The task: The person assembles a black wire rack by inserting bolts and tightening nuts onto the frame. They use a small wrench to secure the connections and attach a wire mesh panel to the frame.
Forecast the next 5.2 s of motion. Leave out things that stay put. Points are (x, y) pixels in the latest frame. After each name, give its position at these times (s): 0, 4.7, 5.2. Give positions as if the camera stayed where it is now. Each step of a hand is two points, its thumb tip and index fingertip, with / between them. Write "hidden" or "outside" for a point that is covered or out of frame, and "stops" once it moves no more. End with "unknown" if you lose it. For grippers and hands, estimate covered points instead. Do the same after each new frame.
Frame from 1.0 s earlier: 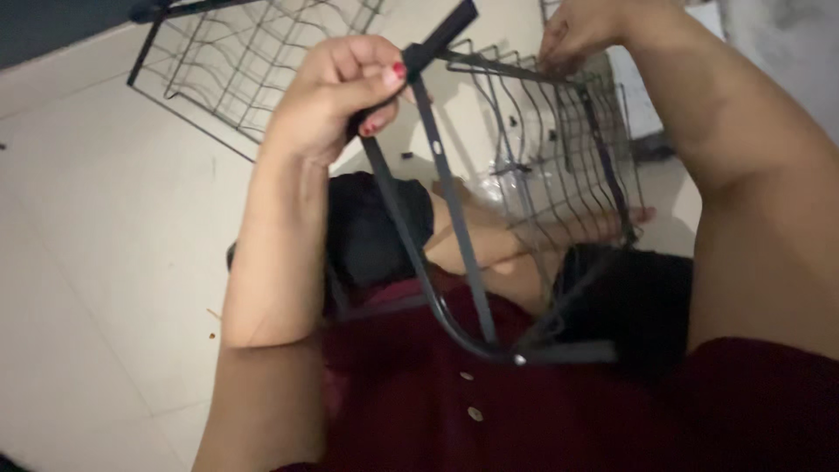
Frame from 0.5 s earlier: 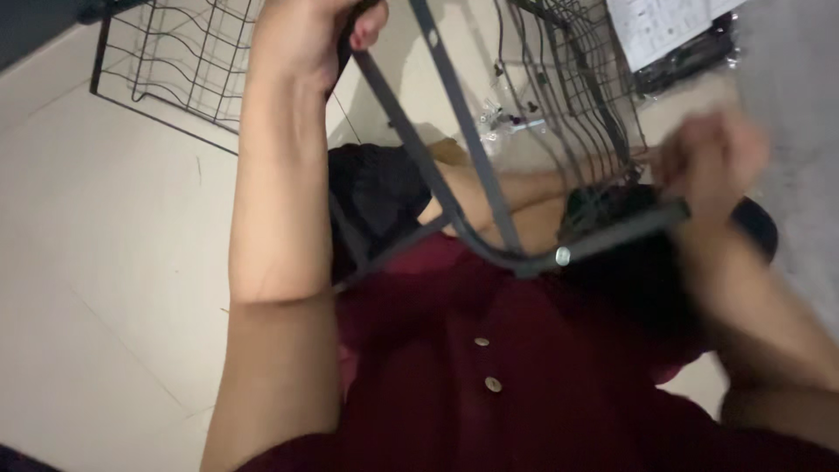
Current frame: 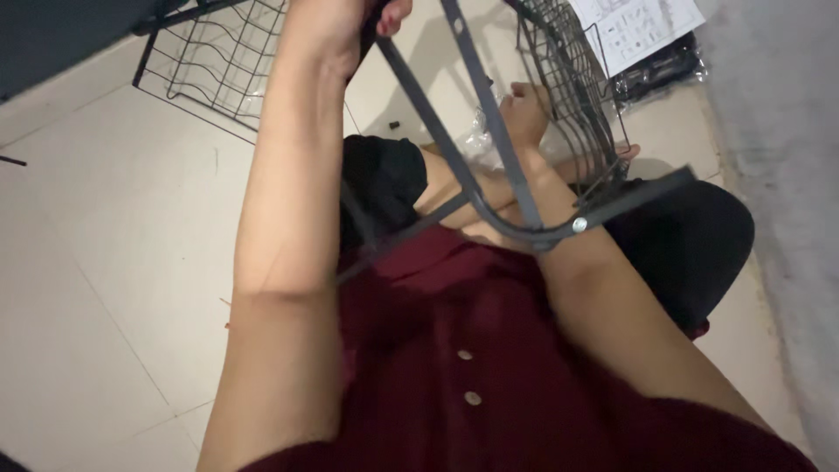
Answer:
black metal side frame: (461, 138) (355, 12) (403, 46)
black wire mesh basket: (574, 92) hidden (566, 76)
left hand: outside (545, 97)/(541, 75) (537, 160)/(535, 151)

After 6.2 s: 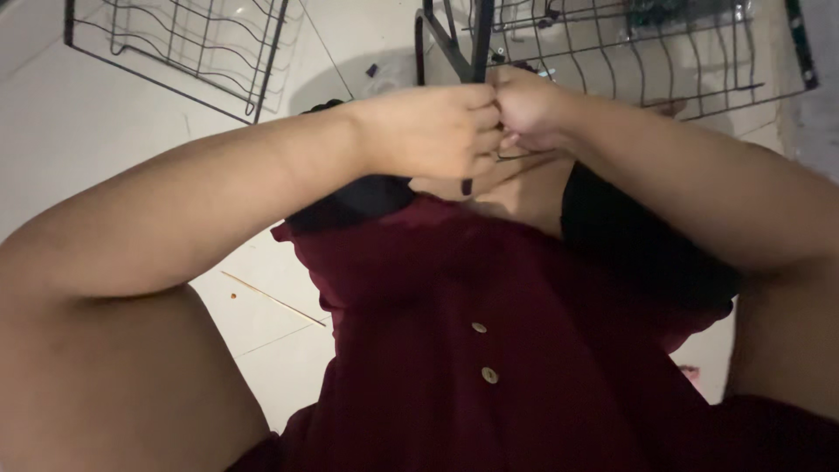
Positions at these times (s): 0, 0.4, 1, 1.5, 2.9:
black metal side frame: (461, 52) (428, 43) (416, 57) (412, 61) (395, 58)
black wire mesh basket: (636, 55) (613, 62) (604, 70) (606, 68) (629, 50)
left hand: (464, 159)/(483, 145) (449, 147)/(451, 124) (436, 140)/(432, 83) (427, 132)/(386, 27) (405, 18)/(406, 40)
right hand: (482, 101)/(462, 108) (436, 96)/(426, 107) (452, 92)/(448, 110) (539, 88)/(572, 32) (549, 133)/(572, 120)

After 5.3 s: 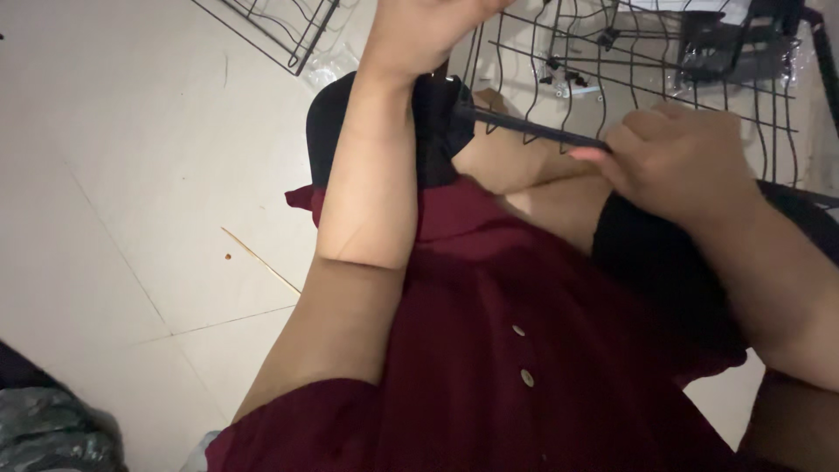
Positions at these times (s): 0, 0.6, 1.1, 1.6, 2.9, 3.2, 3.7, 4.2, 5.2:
black metal side frame: hidden hidden hidden (497, 99) hidden (535, 54) (532, 66) (530, 87) (565, 74)
black wire mesh basket: (636, 79) (629, 76) (622, 80) (640, 102) (687, 107) (688, 99) (678, 97) (679, 104) (691, 103)
right hand: (578, 152)/(629, 148) (573, 145)/(634, 145) (570, 148)/(630, 145) (551, 121)/(527, 134) (534, 131)/(537, 124) (522, 119)/(545, 116) (509, 116)/(528, 116) (511, 127)/(503, 117) (518, 133)/(507, 122)

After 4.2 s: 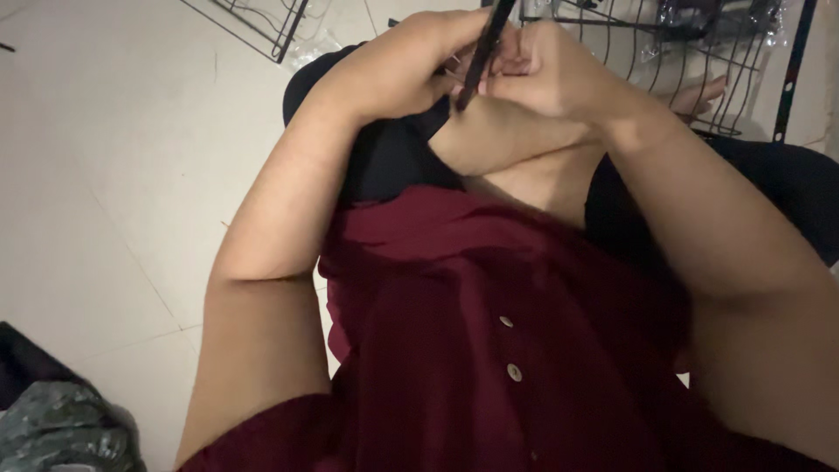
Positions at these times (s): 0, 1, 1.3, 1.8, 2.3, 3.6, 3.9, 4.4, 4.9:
black metal side frame: (489, 39) (526, 26) (527, 6) (496, 3) (490, 19) (529, 48) (538, 50) (544, 36) (544, 27)
black wire mesh basket: (649, 50) (658, 44) (669, 35) (637, 30) (635, 45) (632, 64) (645, 69) (652, 58) (650, 49)
left hand: (473, 85)/(509, 50) (479, 85)/(537, 35) (477, 64)/(528, 18) (457, 67)/outside (457, 72)/outside (476, 83)/(489, 46) (485, 65)/(526, 36) (472, 79)/(510, 37) (469, 81)/(494, 42)
right hand: (482, 90)/(474, 81) (490, 95)/(478, 86) (487, 85)/(471, 68) (481, 83)/(476, 70) (498, 106)/(513, 104) (507, 112)/(500, 105) (546, 72)/(526, 73) (543, 37)/(515, 48) (522, 63)/(513, 51)

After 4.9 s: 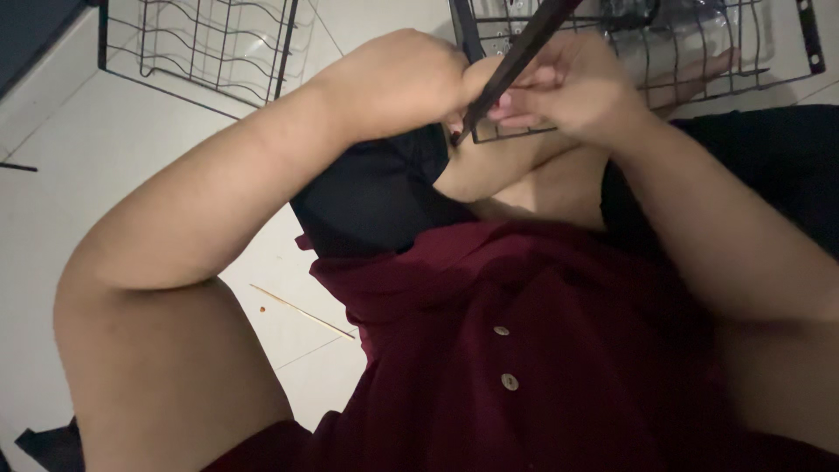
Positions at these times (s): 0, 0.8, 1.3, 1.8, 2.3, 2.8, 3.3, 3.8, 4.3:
right hand: (506, 90)/(494, 80) (489, 113)/(472, 104) (482, 127)/(464, 110) (482, 127)/(472, 116) (482, 122)/(471, 103) (481, 132)/(474, 106) (481, 121)/(467, 101) (481, 129)/(465, 104) (481, 134)/(462, 107)

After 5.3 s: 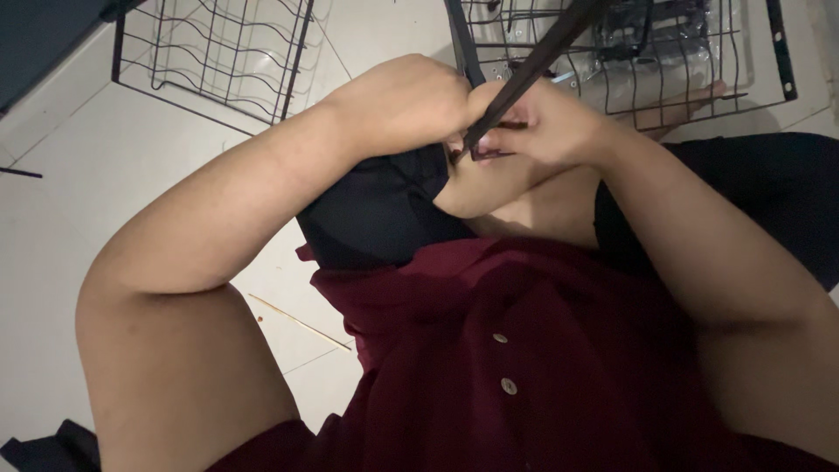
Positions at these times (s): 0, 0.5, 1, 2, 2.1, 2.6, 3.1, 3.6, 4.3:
black metal side frame: (535, 63) (531, 65) (532, 64) (532, 68) (533, 67) (541, 45) (533, 43) (523, 56) (489, 76)
black wire mesh basket: (627, 59) (627, 61) (629, 64) (619, 68) (623, 67) (653, 55) (638, 46) (628, 63) (619, 69)
left hand: (453, 142)/(450, 115) (453, 144)/(448, 114) (453, 145)/(440, 121) (466, 127)/(507, 73) (468, 126)/(509, 70) (487, 109)/(529, 51) (475, 112)/(520, 43) (463, 116)/(518, 41) (455, 121)/(483, 70)
right hand: (479, 147)/(465, 126) (480, 145)/(461, 131) (481, 149)/(463, 144) (607, 109)/(601, 116) (610, 145)/(604, 146) (542, 86)/(544, 54) (539, 79)/(543, 51) (547, 154)/(547, 143) (481, 98)/(465, 105)

